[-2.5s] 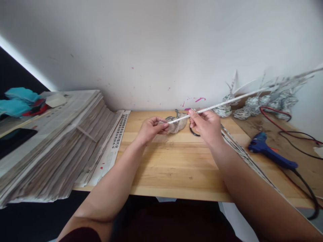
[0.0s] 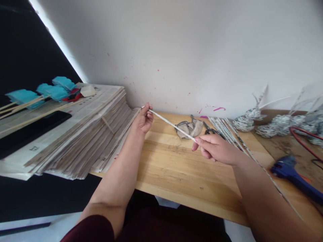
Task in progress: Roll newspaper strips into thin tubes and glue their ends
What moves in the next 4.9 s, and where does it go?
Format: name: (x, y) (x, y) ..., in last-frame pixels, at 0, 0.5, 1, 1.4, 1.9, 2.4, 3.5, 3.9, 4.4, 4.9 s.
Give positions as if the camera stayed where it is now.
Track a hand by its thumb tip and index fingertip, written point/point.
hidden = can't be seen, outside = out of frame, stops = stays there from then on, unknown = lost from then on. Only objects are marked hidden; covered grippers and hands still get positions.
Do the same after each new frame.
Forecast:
rolled newspaper tube: (217, 152) (232, 162) (229, 164) (212, 144) (208, 150) (206, 155) (210, 171) (215, 192) (232, 199) (208, 184)
blue hot glue gun: (294, 176) (294, 176) (294, 176) (294, 176) (294, 176) (294, 176) (294, 176) (294, 176) (293, 175) (315, 175)
left hand: (149, 104)/(148, 107) (169, 113)/(168, 116) (171, 114)/(170, 116) (155, 107)/(155, 109) (155, 107)/(155, 109) (153, 105)/(152, 107) (166, 113)/(166, 116) (178, 121)/(176, 124) (185, 129)/(184, 126) (188, 130)/(189, 128)
right hand: (195, 138)/(195, 150) (189, 139)/(190, 142) (189, 138)/(191, 147) (191, 138)/(195, 143) (192, 139)/(193, 147) (189, 143)/(190, 154) (204, 177)/(202, 160) (210, 178)/(203, 194) (297, 182)/(299, 176) (307, 177)/(311, 183)

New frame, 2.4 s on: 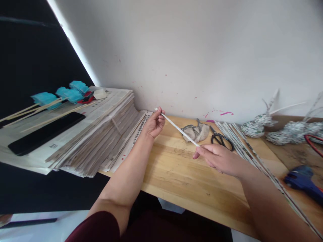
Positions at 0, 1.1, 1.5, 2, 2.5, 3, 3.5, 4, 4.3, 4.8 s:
rolled newspaper tube: (215, 160) (218, 177) (224, 199) (242, 208) (216, 190) (226, 193) (217, 188) stops
blue hot glue gun: (305, 182) (305, 182) (305, 182) (311, 187) outside (297, 165) (235, 151) (234, 151) (234, 152) (255, 160)
left hand: (161, 108)/(160, 110) (173, 116)/(173, 119) (185, 125)/(184, 128) (192, 133)/(191, 130) (196, 134)/(197, 131) (198, 140)/(199, 134) (202, 143)/(204, 138) stops
right hand: (196, 147)/(197, 158) (212, 182)/(210, 165) (218, 184)/(211, 200) (316, 195)/(318, 188) outside (275, 174)/(282, 187) (227, 162)/(242, 178) (227, 161)/(237, 173) (227, 162)/(236, 174) (246, 171)/(241, 167)

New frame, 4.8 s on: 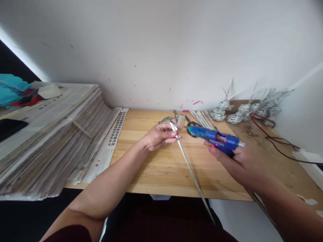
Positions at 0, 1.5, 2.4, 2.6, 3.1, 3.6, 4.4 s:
rolled newspaper tube: (192, 171) (192, 172) (187, 165) stops
blue hot glue gun: (217, 139) (256, 150) stops
left hand: (177, 134)/(179, 128) (172, 129)/(171, 124) (165, 123)/(166, 119) (165, 123)/(165, 119) (164, 121)/(164, 118) (163, 121)/(163, 119) (162, 123)/(164, 124)

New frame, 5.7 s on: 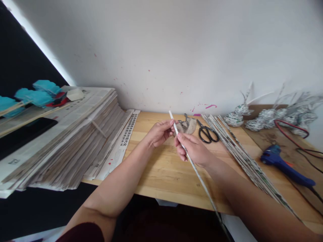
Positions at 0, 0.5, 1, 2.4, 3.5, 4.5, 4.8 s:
newspaper strip with bold black headline: (125, 138) (125, 138) (125, 138) (125, 138) (120, 145) (168, 148) (166, 152)
left hand: (175, 121)/(178, 124) (176, 123)/(178, 125) (167, 117)/(169, 116) (165, 117)/(167, 123) (135, 123)/(133, 120) (168, 119)/(164, 118) (166, 119)/(162, 123)
right hand: (178, 133)/(177, 145) (177, 132)/(176, 143) (179, 138)/(183, 151) (175, 135)/(178, 140) (176, 136)/(178, 141) (172, 134)/(171, 138) (173, 134)/(174, 138)

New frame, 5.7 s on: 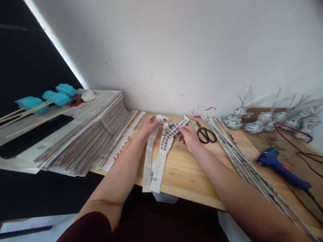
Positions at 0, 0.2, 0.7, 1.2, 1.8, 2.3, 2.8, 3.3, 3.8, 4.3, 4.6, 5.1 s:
newspaper strip with bold black headline: (165, 145) (165, 145) (165, 146) (164, 148) (164, 146) (165, 147) (164, 154) (156, 181) (158, 192) (160, 202) (161, 208) (157, 178)
newspaper strip with small print and photo: (149, 153) (147, 157) (149, 155) (130, 128) (136, 146) (125, 138) stops
left hand: (164, 120)/(160, 120) (168, 126)/(166, 126) (165, 119)/(163, 120) (133, 105)/(133, 103) (150, 129)/(152, 122) (134, 128)/(140, 123) (166, 131)/(161, 113) (158, 163)/(165, 164) unknown
right hand: (178, 124)/(179, 130) (176, 126)/(177, 131) (174, 129)/(174, 133) (174, 129)/(175, 133) (173, 130)/(174, 135) (172, 131)/(174, 135) (172, 143)/(171, 148) (174, 132)/(174, 135) (182, 127)/(183, 129) (184, 124)/(186, 128) (181, 126)/(185, 120) (159, 171)/(150, 138)

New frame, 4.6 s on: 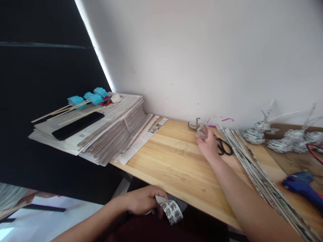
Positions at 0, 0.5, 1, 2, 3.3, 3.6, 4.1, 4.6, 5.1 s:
newspaper strip with bold black headline: (171, 210) (172, 178) (187, 163) (184, 169) (184, 166) (180, 165) (183, 168) (185, 168) (186, 170)
left hand: (166, 207)/(168, 212) (169, 159)/(169, 172) (176, 197)/(182, 213) (165, 218)/(175, 220) (194, 130)/(195, 136) (185, 130)/(187, 130) (190, 135)/(191, 136) (192, 137)/(193, 140) (194, 138)/(195, 140)
right hand: (196, 133)/(199, 129) (172, 173)/(166, 141) (181, 145)/(175, 148) (185, 137)/(176, 145) (182, 139)/(176, 148) (186, 136)/(178, 146) (200, 138)/(201, 140) (199, 136)/(196, 129) (198, 136)/(200, 131)

